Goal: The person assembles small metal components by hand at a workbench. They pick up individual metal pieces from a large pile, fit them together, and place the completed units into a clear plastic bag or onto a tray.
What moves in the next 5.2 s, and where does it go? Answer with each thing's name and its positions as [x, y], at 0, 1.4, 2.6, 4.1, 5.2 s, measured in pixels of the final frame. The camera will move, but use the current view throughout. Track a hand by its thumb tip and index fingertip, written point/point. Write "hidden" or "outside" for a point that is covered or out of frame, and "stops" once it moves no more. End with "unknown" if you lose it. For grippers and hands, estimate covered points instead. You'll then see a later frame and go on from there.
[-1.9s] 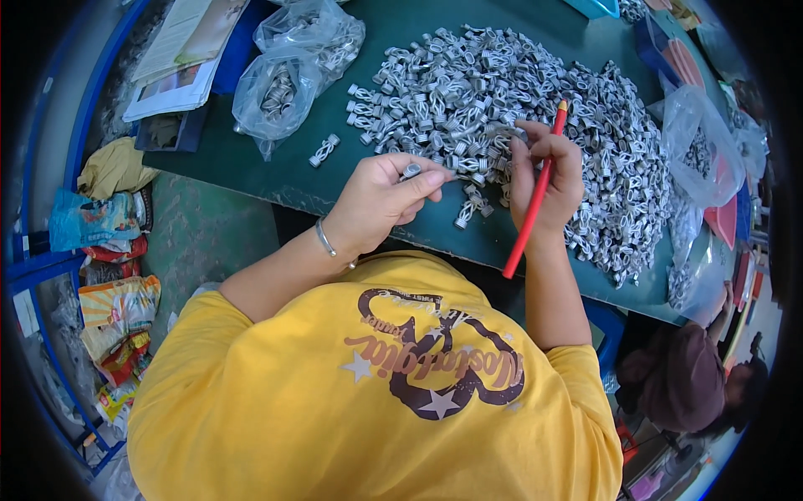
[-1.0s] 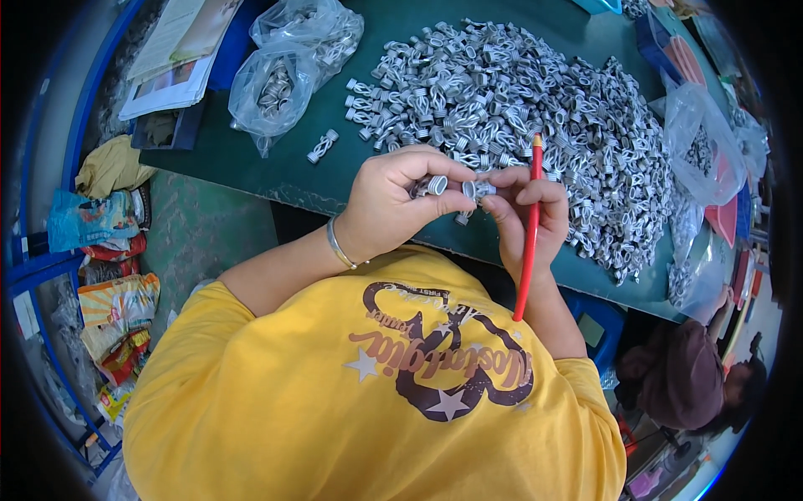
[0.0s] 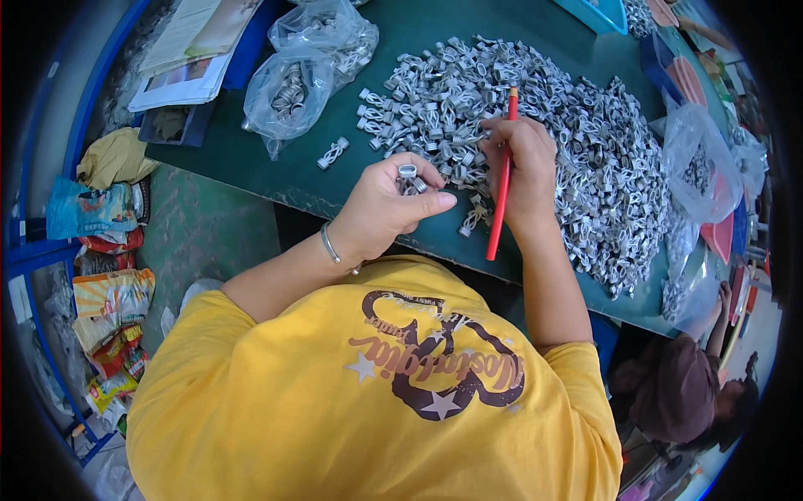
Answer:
red pencil: [504, 174] [533, 251] [535, 229] [539, 269] [554, 264]
left hand: [446, 201]/[440, 184] [453, 194]/[465, 187] [450, 200]/[454, 177] [430, 210]/[428, 208] [447, 244]/[446, 268]
right hand: [493, 145]/[497, 135] [477, 224]/[523, 227] [492, 202]/[517, 195] [536, 239]/[542, 251] [543, 239]/[550, 248]

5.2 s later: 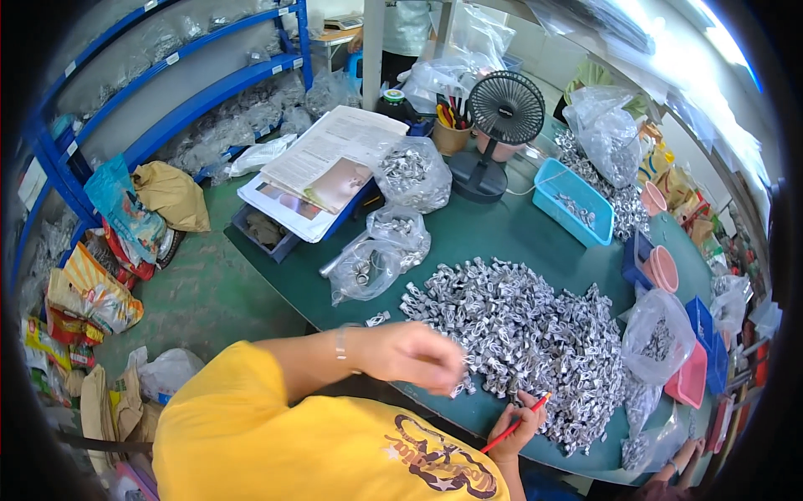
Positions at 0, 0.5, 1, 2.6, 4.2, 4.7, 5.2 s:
red pencil: [516, 425] [524, 419] [531, 413] hidden [544, 400] stops

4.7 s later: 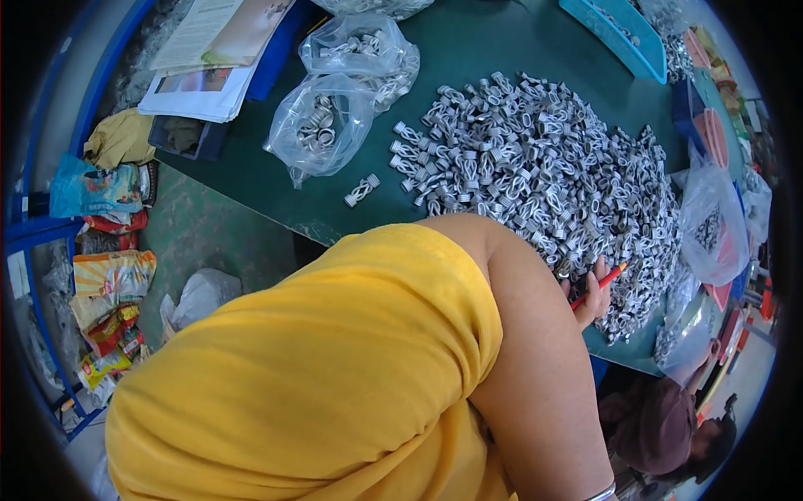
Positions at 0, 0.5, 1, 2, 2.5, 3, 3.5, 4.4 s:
red pencil: [592, 291] [590, 290] [582, 296] [553, 276] [553, 270] [552, 273] [565, 289] [588, 287]
right hand: [571, 278]/[592, 271] [572, 279]/[591, 270] [569, 282]/[587, 275] [549, 268]/[564, 256] [550, 264]/[563, 252] [546, 267]/[559, 256] [559, 277]/[575, 264] [582, 261]/[605, 260]

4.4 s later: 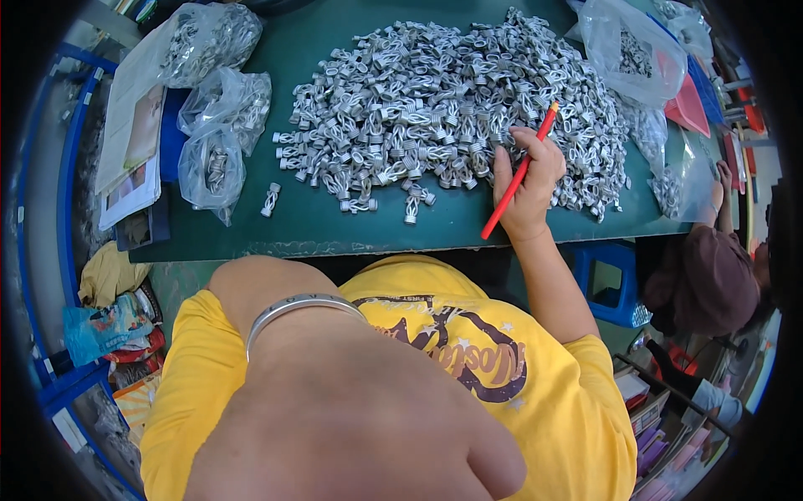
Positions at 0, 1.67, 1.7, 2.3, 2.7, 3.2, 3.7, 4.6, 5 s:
red pencil: [521, 172] [477, 169] [483, 166] [443, 185] [501, 187] [503, 212] [472, 206] [459, 194] [462, 195]
silver metal clasp piece: hidden [417, 193] [417, 193] [414, 186] [424, 168] hidden hidden hidden hidden
silver metal clasp piece: hidden hidden hidden hidden hidden [394, 190] [433, 192] [409, 186] [417, 188]
left hand: outside [347, 154]/[343, 135] [349, 153]/[345, 133] [365, 188]/[367, 167] [409, 196]/[401, 154] [383, 197]/[388, 180] [412, 231]/[420, 213] [396, 213]/[399, 204] [406, 200]/[409, 181]
right hand: [500, 153]/[516, 135] [452, 154]/[459, 147] [460, 149]/[469, 141] [425, 179]/[429, 168] [455, 168]/[472, 155] [474, 193]/[483, 186] [452, 191]/[458, 183] [431, 175]/[434, 165] [422, 183]/[434, 178]

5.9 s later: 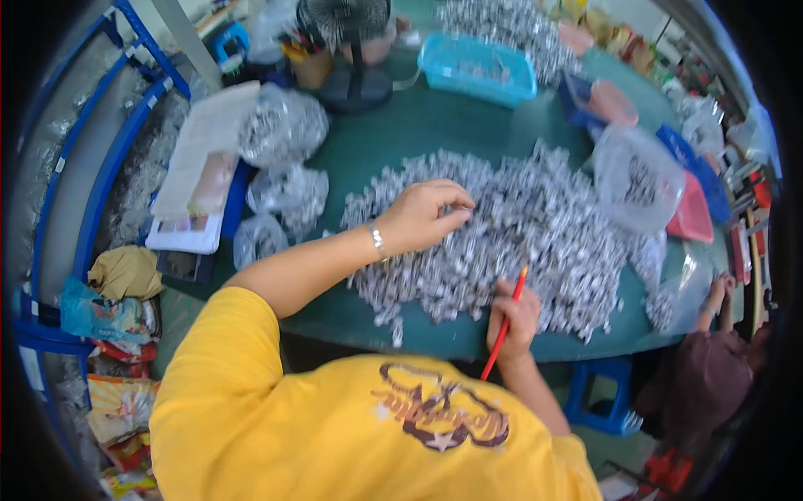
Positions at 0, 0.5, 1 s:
red pencil: [506, 323] [496, 301] [494, 303]
left hand: [463, 216]/[466, 209] [414, 311]/[434, 279] [427, 310]/[431, 282]
right hand: [500, 303]/[500, 303] [485, 282]/[487, 277] [459, 287]/[477, 280]

